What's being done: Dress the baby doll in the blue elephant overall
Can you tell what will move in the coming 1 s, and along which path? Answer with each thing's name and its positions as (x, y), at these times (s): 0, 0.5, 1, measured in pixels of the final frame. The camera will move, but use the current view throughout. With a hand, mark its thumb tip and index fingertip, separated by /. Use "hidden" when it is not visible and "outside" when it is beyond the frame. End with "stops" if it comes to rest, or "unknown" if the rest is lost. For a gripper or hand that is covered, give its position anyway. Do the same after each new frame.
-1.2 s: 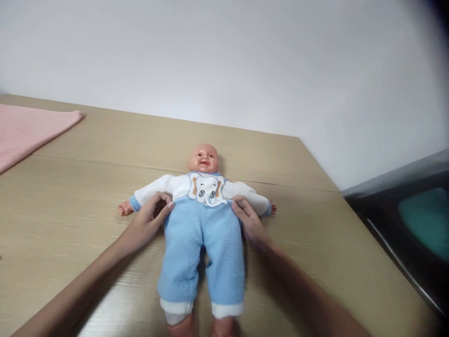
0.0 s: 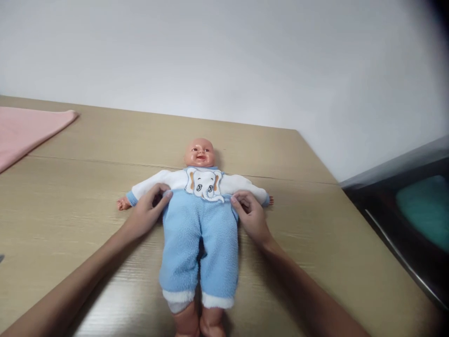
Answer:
left hand: (172, 193)/(169, 198) (179, 186)/(182, 184) (239, 198)/(242, 180)
right hand: (232, 197)/(234, 200) (256, 199)/(259, 183) (257, 201)/(267, 180)

